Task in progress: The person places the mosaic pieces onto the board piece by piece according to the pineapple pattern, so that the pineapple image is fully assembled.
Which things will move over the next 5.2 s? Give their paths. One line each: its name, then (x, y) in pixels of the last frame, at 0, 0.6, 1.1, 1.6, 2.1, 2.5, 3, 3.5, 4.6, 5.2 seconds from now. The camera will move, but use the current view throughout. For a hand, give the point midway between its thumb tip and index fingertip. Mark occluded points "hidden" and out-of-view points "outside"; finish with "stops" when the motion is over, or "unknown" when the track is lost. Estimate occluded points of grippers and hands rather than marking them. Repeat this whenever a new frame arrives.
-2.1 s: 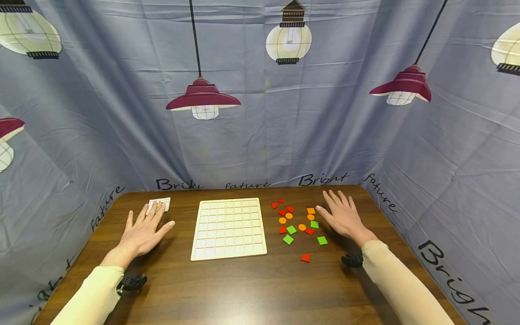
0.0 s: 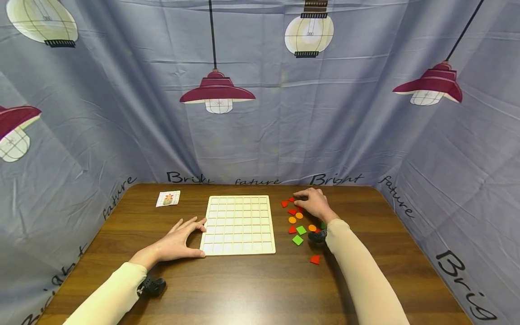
red triangle mosaic piece: (291, 200) (291, 199) (290, 199) (290, 200) (291, 201) (292, 199) (266, 199) (241, 207) stops
right hand: (299, 199) (298, 200) (298, 200) (297, 201) (298, 201) (299, 201) (274, 200) (246, 207) (243, 207) (259, 197)

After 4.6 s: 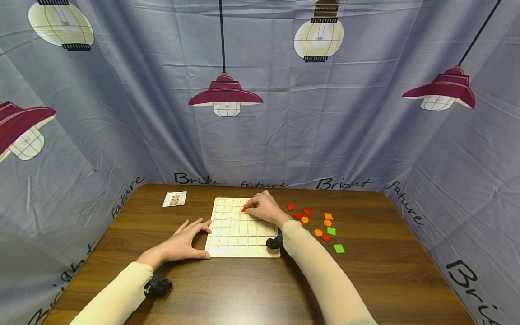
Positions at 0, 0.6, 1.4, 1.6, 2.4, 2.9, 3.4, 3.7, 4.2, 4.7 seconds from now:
right hand: (249, 210) (265, 199) (320, 197) (328, 202) (340, 216) (337, 217) (338, 217) (337, 217) (337, 218) (332, 213)

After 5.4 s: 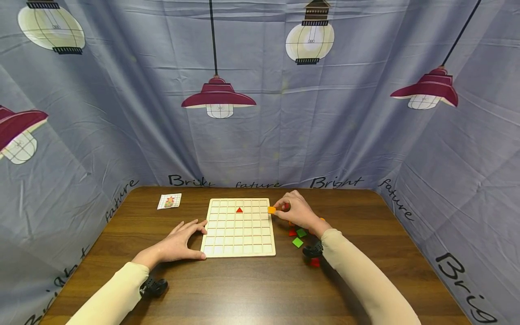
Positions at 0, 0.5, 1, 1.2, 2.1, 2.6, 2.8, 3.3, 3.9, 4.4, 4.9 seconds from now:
orange square mosaic piece: (271, 210) (252, 213) (240, 216) stops
right hand: (279, 212) (259, 215) (247, 217) (247, 216) (247, 217) (265, 210) (277, 208) (305, 208) (324, 216) (326, 224) (325, 236)

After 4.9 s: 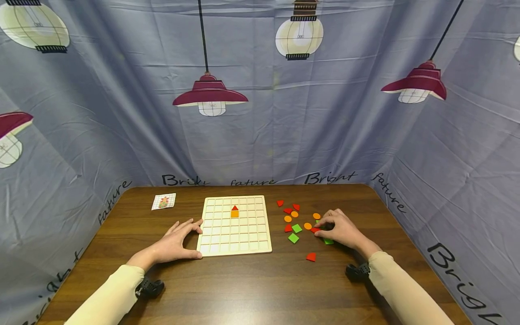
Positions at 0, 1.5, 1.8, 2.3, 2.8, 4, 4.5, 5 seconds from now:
red quarter-circle mosaic piece: (315, 230) (318, 233) (319, 234) (320, 234) (304, 222) (243, 211) stops
right hand: (320, 231) (323, 235) (325, 236) (325, 237) (309, 226) (249, 214) stops

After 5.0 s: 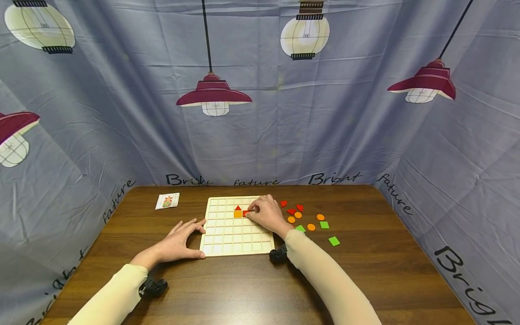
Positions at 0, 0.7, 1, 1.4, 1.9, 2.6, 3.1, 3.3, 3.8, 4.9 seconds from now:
red quarter-circle mosaic piece: (292, 230) (292, 230) (292, 230) (292, 230) (291, 229) (284, 229) (284, 230) (284, 229) (282, 229) (242, 213)
right hand: (252, 214) (283, 214) (293, 220) (298, 229) (296, 232) (290, 232) (290, 232) (290, 232) (290, 233) (249, 215)

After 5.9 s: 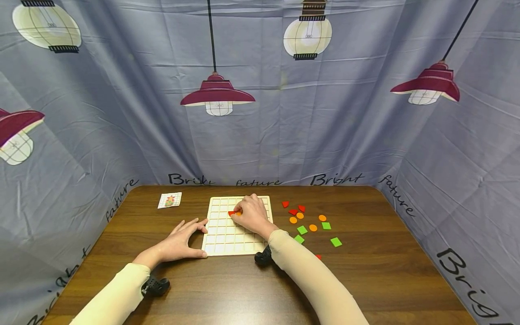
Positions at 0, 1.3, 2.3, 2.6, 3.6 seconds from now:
right hand: (237, 215) (245, 208) (315, 207) (330, 213) (329, 216)

